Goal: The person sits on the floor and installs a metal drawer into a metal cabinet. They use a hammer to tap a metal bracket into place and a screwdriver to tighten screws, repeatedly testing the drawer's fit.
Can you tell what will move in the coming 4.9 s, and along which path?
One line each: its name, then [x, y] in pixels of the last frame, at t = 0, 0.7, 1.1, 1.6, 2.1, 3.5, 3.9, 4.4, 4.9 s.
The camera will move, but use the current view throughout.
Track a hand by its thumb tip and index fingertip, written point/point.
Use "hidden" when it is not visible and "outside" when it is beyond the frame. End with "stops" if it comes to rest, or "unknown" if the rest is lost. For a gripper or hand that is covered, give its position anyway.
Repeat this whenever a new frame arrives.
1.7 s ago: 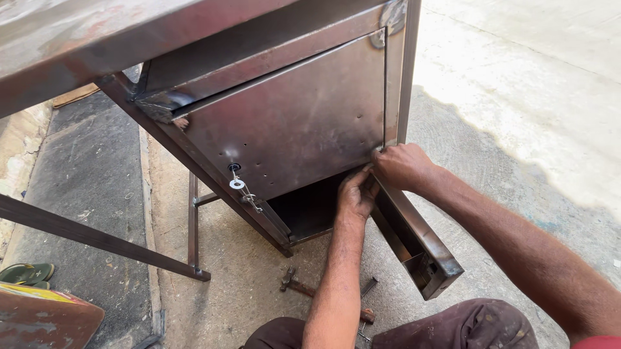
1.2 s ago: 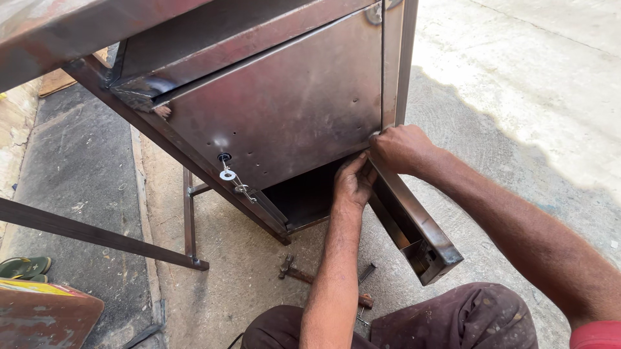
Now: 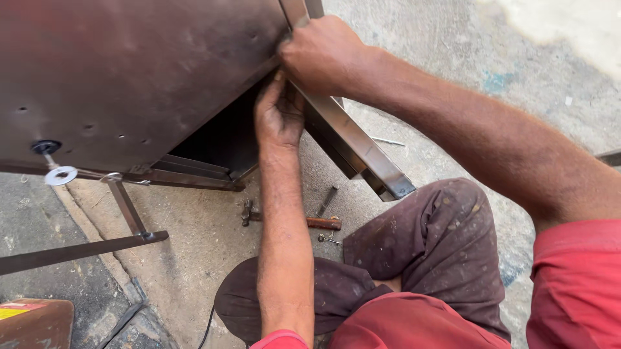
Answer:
small metal cabinet door (drawer front): [351, 143] [333, 150] [358, 144] [375, 129] [374, 128] [372, 129] [376, 128] [380, 130] [374, 132]
screwdriver with dark handle: [388, 142] [345, 134] [390, 138] outside [300, 11] [271, 6] [271, 3] [248, 3] outside
left hand: [277, 77]/[282, 65] [269, 88]/[278, 83] [284, 82]/[287, 83] [297, 73]/[302, 69] [302, 70]/[304, 66] [302, 69]/[303, 70] [303, 69]/[303, 70] [303, 70]/[303, 68] [304, 63]/[300, 60]
right hand: [301, 69]/[307, 63] [351, 130]/[356, 124] [364, 118]/[362, 103] outside outside outside outside outside outside

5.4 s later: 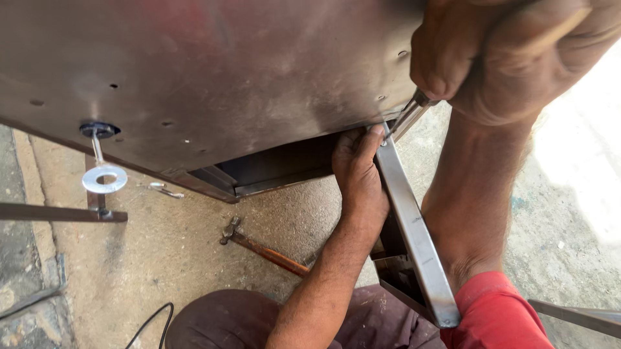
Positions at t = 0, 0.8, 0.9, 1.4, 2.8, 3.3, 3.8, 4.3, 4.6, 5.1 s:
small metal cabinet door (drawer front): [411, 231] [409, 232] [409, 231] [408, 231] [422, 230] [419, 230] [416, 236] [409, 225] [364, 204] [301, 169]
screwdriver with dark handle: [419, 100] [427, 95] [427, 95] [423, 95] [434, 95] [401, 125] [380, 139] [393, 153] [500, 190] [422, 205]
left hand: [378, 129]/[376, 127] [380, 131]/[378, 130] [380, 131]/[378, 130] [380, 131]/[377, 129] [378, 132]/[381, 133] [377, 131]/[380, 132] [373, 134]/[381, 129] [373, 127]/[379, 124] [340, 159]/[329, 140] [256, 235]/[235, 212]
right hand: [581, 17]/[470, 52] [538, 8]/[476, 29] [529, 6]/[473, 30] [500, 10]/[462, 12] [557, 51]/[487, 74] [492, 58]/[422, 54] [438, 73]/[399, 70] [482, 43]/[473, 20] [506, 159]/[500, 147] [344, 241]/[344, 222]

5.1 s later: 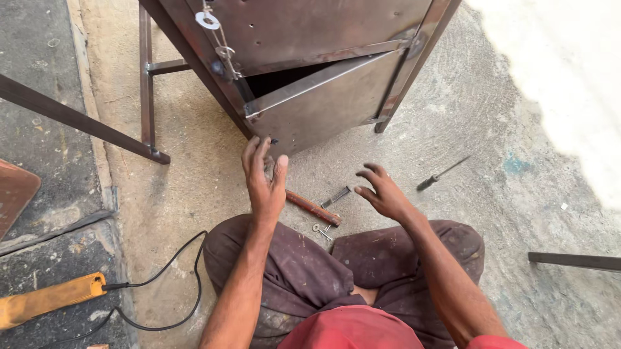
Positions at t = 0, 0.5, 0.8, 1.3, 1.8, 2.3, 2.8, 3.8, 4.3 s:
small metal cabinet door (drawer front): [325, 105] [338, 101] [337, 102] [314, 116] [303, 130] [334, 117] [351, 129] [335, 122] [326, 117]
screwdriver with dark handle: [440, 175] [440, 175] [440, 175] [440, 175] [440, 175] [425, 154] [389, 127] [387, 86] [379, 80]
left hand: [283, 161]/[267, 140] [282, 153]/[279, 155] [281, 156]/[288, 159] [271, 157]/[256, 148] [270, 157]/[262, 144] [301, 172]/[290, 145] [340, 186]/[324, 153] [306, 176]/[301, 133] [293, 168]/[294, 123]
right hand: [358, 190]/[359, 174] [333, 171]/[331, 163] [334, 195]/[333, 187] [371, 229]/[372, 220] [326, 214]/[326, 203] [419, 168]/[427, 170] [385, 159]/[384, 150] [373, 110]/[374, 101] [363, 100]/[365, 93]

